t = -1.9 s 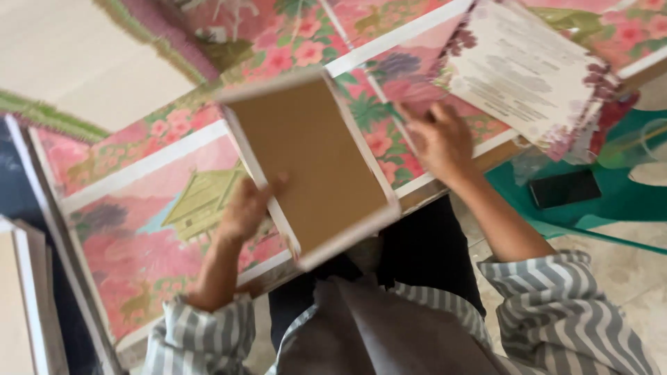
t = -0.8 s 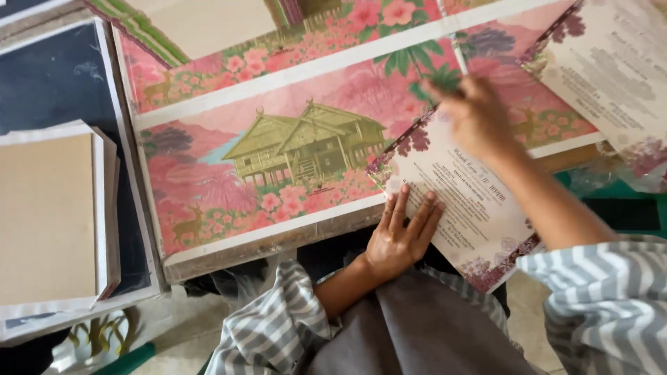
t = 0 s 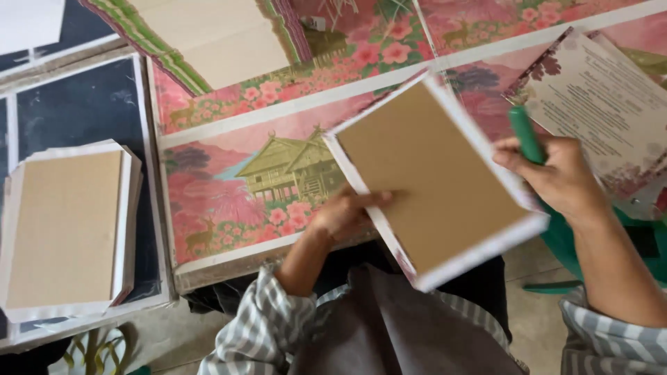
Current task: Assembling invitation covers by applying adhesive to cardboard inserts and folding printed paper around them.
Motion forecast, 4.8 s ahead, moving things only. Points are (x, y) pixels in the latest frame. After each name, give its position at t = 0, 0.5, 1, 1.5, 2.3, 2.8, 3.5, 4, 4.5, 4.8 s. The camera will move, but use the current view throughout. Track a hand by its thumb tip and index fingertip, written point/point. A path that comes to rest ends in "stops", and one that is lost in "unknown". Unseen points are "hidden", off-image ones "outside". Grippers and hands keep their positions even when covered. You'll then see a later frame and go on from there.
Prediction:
green plastic folding tool: (528, 141) (438, 137) (365, 135) (542, 161) (543, 201) (525, 201) (497, 202) (461, 106) (371, 135) (410, 113)
floral invitation cover with cardboard insert: (432, 179) (462, 190) (433, 210) (468, 212) (574, 104) stops
floral invitation cover with cardboard insert: (65, 229) (65, 229) (65, 229) (65, 229) (65, 229) (76, 216) (402, 215) (389, 188) (390, 194) (385, 195)
left hand: (386, 195)/(390, 184) (379, 200)/(387, 180) (397, 235)/(406, 216) (399, 234)/(384, 210) (199, 189)/(194, 218) (124, 199)/(106, 207) (411, 216)/(412, 164) (382, 150)/(383, 135) (377, 166)/(352, 143) (361, 168)/(349, 147)

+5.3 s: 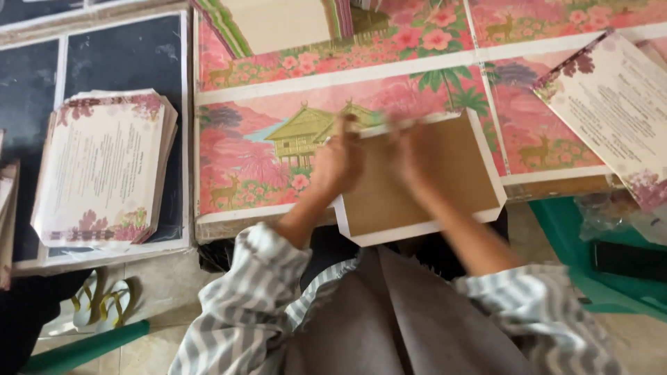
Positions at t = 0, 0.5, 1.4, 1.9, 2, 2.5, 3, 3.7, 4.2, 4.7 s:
green plastic folding tool: (390, 123) (510, 93) (525, 100) (463, 115) (405, 138) (336, 176) (514, 123) (519, 129) (483, 111) (480, 218)
floral invitation cover with cardboard insert: (419, 177) (422, 170) (389, 108) (379, 108) (379, 104) (385, 109) (380, 91) (465, 196) (464, 192) (490, 144)
left hand: (355, 148)/(352, 117) (405, 176)/(394, 114) (426, 163)/(403, 107) (375, 179)/(367, 140) (368, 175)/(362, 141) (375, 109)/(361, 61) (369, 127)/(364, 118) (447, 220)/(459, 208) (453, 219)/(451, 214) (401, 167)/(401, 170)
right hand: (393, 135)/(390, 118) (515, 116)/(513, 87) (534, 123)/(533, 94) (471, 137)/(458, 110) (430, 158)/(416, 137) (367, 175)/(356, 175) (529, 138)/(522, 112) (529, 152)/(532, 146) (502, 128)/(485, 106) (501, 228)/(499, 215)

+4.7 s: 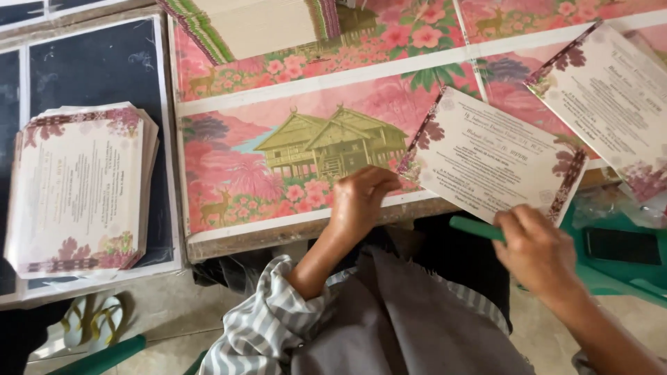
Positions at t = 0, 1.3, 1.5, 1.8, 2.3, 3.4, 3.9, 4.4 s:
green plastic folding tool: (478, 228) (594, 163) (543, 169) (569, 158) (466, 149) hidden hidden hidden
floral invitation cover with cardboard insert: (492, 161) (474, 138) (436, 169) (352, 96) (447, 207) hidden hidden hidden
floral invitation cover with cardboard insert: (76, 191) (76, 191) (76, 191) (76, 191) (76, 191) (76, 191) (76, 193) (389, 110)
left hand: (398, 183)/(398, 186) (311, 149)/(354, 160) (385, 183)/(387, 168) (347, 135)/(335, 133) (440, 240)/(456, 227) (230, 150)/(234, 147) (133, 178)/(117, 178) (260, 89)/(261, 85)
right hand: (500, 238)/(498, 224) (542, 174)/(559, 192) (508, 184)/(529, 201) (568, 145)/(554, 138) (482, 165)/(461, 142) (515, 151)/(493, 153) unknown

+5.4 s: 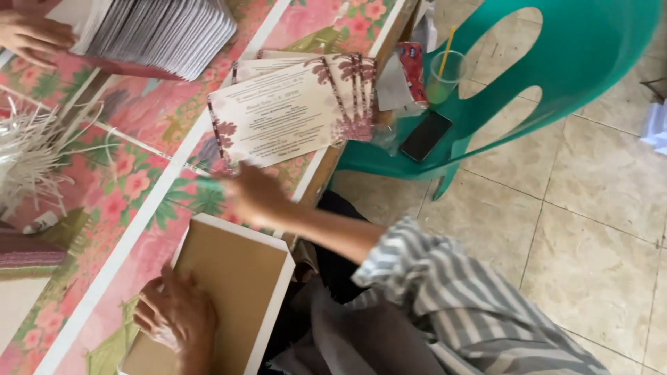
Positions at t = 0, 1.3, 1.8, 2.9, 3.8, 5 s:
green plastic folding tool: (212, 182) (154, 268) (218, 163) (222, 253) (197, 362) (186, 350)
floral invitation cover with cardboard insert: (214, 302) (196, 333) (206, 322) (156, 299) (173, 290) (264, 276)
left hand: (185, 277)/(167, 268) (174, 337)/(132, 332) (228, 320)/(147, 281) (231, 280)/(179, 282) (150, 293)/(101, 287) (276, 324)/(272, 315)
right hand: (215, 200)/(215, 182) (179, 268)/(153, 264) (237, 167)/(219, 156) (256, 245)/(227, 251) (227, 340)/(197, 357) (207, 329)/(181, 349)

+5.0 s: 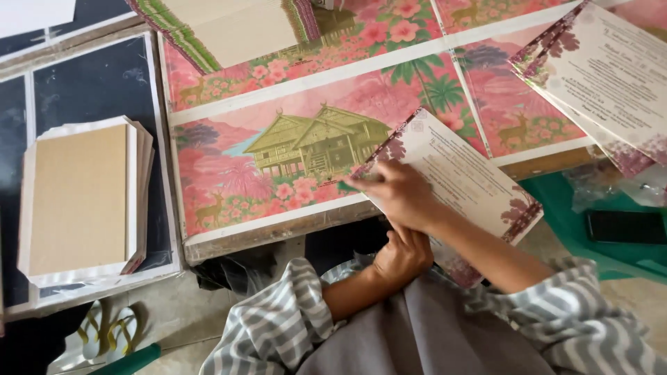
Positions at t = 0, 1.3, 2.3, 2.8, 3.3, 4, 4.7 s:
green plastic folding tool: (349, 185) (589, 101) (485, 123) (510, 157) (535, 192) (471, 152) (403, 88)
floral invitation cover with cardboard insert: (450, 196) (404, 101) (464, 209) (522, 152) (594, 82) stops
floral invitation cover with cardboard insert: (79, 200) (79, 200) (79, 200) (79, 200) (122, 184) (385, 187) (377, 177)
left hand: (415, 235)/(413, 226) (350, 155)/(345, 160) (400, 219)/(412, 205) (165, 172)/(119, 172) (152, 171)/(136, 174) (370, 150)/(345, 126) (374, 143)/(348, 123)
right hand: (371, 187)/(350, 182) (597, 80)/(574, 74) (484, 132)/(480, 133) unknown

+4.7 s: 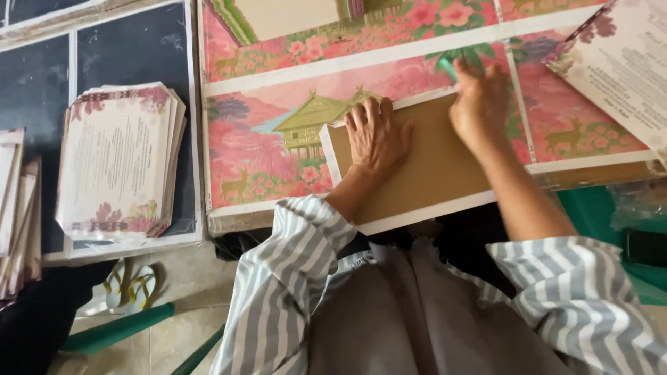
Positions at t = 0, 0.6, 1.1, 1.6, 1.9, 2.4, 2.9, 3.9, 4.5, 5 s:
green plastic folding tool: (450, 70) (517, 69) (572, 69) (565, 81) (550, 107) (460, 115) (481, 117) (483, 124) (492, 159) (608, 93)
floral invitation cover with cardboard insert: (412, 161) (415, 172) (420, 163) (429, 116) (407, 108) (398, 109) (398, 114) (468, 198) (471, 186) (459, 127)
left hand: (411, 126)/(387, 103) (325, 93)/(327, 68) (405, 154)/(387, 103) (407, 74)/(408, 61) (445, 169)/(417, 123) (385, 182)/(375, 146) (393, 103)/(373, 64) (437, 216)/(442, 196) (458, 182)/(466, 163) (414, 136)/(415, 131)
right hand: (457, 92)/(451, 68) (351, 137)/(351, 143) (577, 85)/(580, 58) (576, 108)/(579, 71) (556, 134)/(556, 104) (464, 148)/(451, 123) (500, 140)/(493, 107) (491, 139)/(482, 129) (469, 187)/(479, 144) (576, 107)/(580, 107)

